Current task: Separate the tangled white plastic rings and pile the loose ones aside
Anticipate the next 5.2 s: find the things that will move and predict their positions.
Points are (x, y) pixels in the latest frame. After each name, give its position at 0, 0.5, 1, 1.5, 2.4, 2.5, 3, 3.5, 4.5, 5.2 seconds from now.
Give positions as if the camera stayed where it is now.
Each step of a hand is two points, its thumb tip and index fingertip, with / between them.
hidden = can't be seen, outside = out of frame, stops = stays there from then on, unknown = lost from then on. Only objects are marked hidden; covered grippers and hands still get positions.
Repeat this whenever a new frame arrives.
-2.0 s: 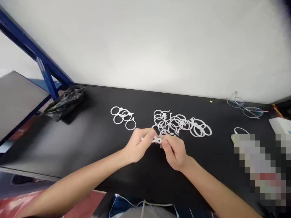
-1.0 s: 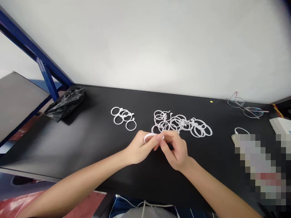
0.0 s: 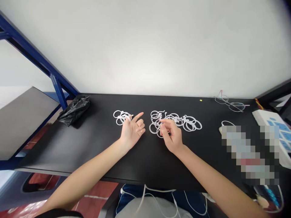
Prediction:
white plastic ring: hidden hidden hidden hidden (166, 123) (164, 122) (164, 124) (158, 123) (152, 123) (151, 123)
left hand: (133, 115)/(144, 113) (131, 115)/(142, 114) (132, 114)/(144, 116) (141, 116)/(149, 119) (154, 124)/(159, 127) (154, 124)/(159, 127) (157, 125)/(163, 125) (155, 123)/(155, 129) (155, 123)/(156, 118) (154, 126)/(156, 120)
right hand: (162, 126)/(159, 123) (161, 127)/(159, 126) (165, 124)/(163, 123) (161, 123)/(160, 121) (165, 121)/(163, 122) (167, 119)/(165, 118) (167, 121)/(163, 119) (163, 122)/(162, 120) (160, 128)/(156, 125) (160, 127)/(158, 126)

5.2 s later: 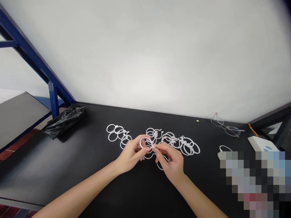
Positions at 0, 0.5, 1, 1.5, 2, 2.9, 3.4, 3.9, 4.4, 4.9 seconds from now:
white plastic ring: (146, 144) (144, 146) (144, 149) (144, 150) (144, 151) (144, 149) (139, 139) (127, 133) hidden hidden
left hand: (149, 147)/(151, 140) (150, 149)/(149, 144) (151, 151)/(150, 148) (150, 151)/(150, 149) (151, 151)/(150, 151) (149, 146)/(150, 151) (137, 129)/(147, 140) (130, 129)/(136, 129) (128, 131)/(136, 130) (135, 130)/(140, 132)

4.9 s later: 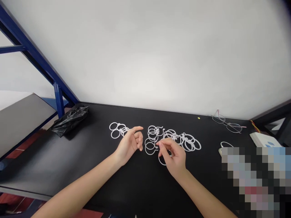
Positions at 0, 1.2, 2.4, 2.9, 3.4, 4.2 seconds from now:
white plastic ring: (150, 148) (151, 155) (149, 151) (149, 152) (147, 154) (149, 159)
left hand: (137, 127)/(143, 129) (150, 147)/(152, 147) (150, 141)/(150, 141) (151, 146)/(152, 137) (153, 153)/(152, 152) (149, 149)/(151, 157)
right hand: (161, 144)/(158, 147) (162, 145)/(159, 146) (157, 148)/(154, 148) (155, 150)/(154, 150) (158, 154)/(157, 158) (156, 159)/(154, 167)

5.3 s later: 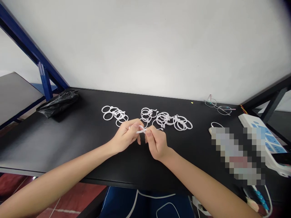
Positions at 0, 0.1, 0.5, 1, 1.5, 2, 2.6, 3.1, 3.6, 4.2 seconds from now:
white plastic ring: (141, 130) (141, 130) (141, 130) (124, 113) hidden hidden hidden hidden hidden hidden
left hand: (141, 121)/(143, 133) (141, 121)/(143, 133) (139, 121)/(143, 133) (131, 109)/(129, 113) (125, 110)/(126, 109) (126, 111)/(127, 110) (143, 125)/(144, 120) (142, 130)/(141, 129) (143, 128)/(145, 129) (141, 129)/(136, 133)
right hand: (148, 132)/(145, 140) (148, 132)/(145, 140) (147, 132)/(144, 141) (147, 133)/(153, 141) (147, 131)/(153, 138) (157, 122)/(153, 130) (166, 128)/(164, 135) (164, 130)/(166, 137) (163, 129)/(165, 136) (144, 132)/(149, 134)

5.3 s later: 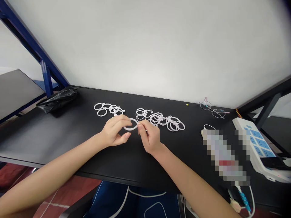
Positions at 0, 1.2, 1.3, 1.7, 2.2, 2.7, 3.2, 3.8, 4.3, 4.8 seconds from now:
left hand: (130, 133)/(132, 127) (132, 121)/(133, 127) (132, 121)/(133, 127) (132, 121)/(132, 128) (132, 121)/(133, 128) (133, 121)/(133, 127) (133, 119)/(134, 130) (136, 123)/(133, 134) (133, 120)/(135, 122) (120, 113)/(121, 113)
right hand: (139, 126)/(136, 131) (138, 126)/(139, 135) (138, 126)/(139, 135) (138, 126)/(139, 135) (138, 127)/(139, 136) (137, 127)/(139, 136) (138, 128)/(140, 136) (137, 125)/(137, 134) (135, 125)/(135, 131) (135, 125)/(134, 132)

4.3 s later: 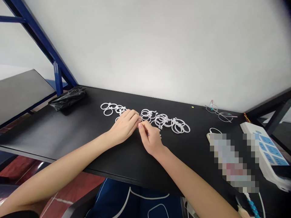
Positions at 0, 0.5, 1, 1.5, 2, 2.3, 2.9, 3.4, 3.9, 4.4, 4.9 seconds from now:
left hand: (138, 121)/(140, 123) (126, 113)/(127, 114) (123, 112)/(124, 112) (123, 111)/(124, 111) (123, 111)/(125, 111) (125, 110)/(126, 111) (133, 116)/(134, 117) (137, 124)/(143, 120) (138, 126)/(144, 122) (140, 127)/(146, 122) (141, 126)/(145, 117)
right hand: (140, 126)/(140, 132) (140, 126)/(140, 132) (139, 127)/(139, 133) (143, 123)/(143, 115) (139, 126)/(142, 119) (140, 127)/(142, 121) (140, 126)/(141, 122) (144, 125)/(142, 125) (144, 124)/(142, 125) (147, 124)/(143, 124) (146, 125)/(140, 124)

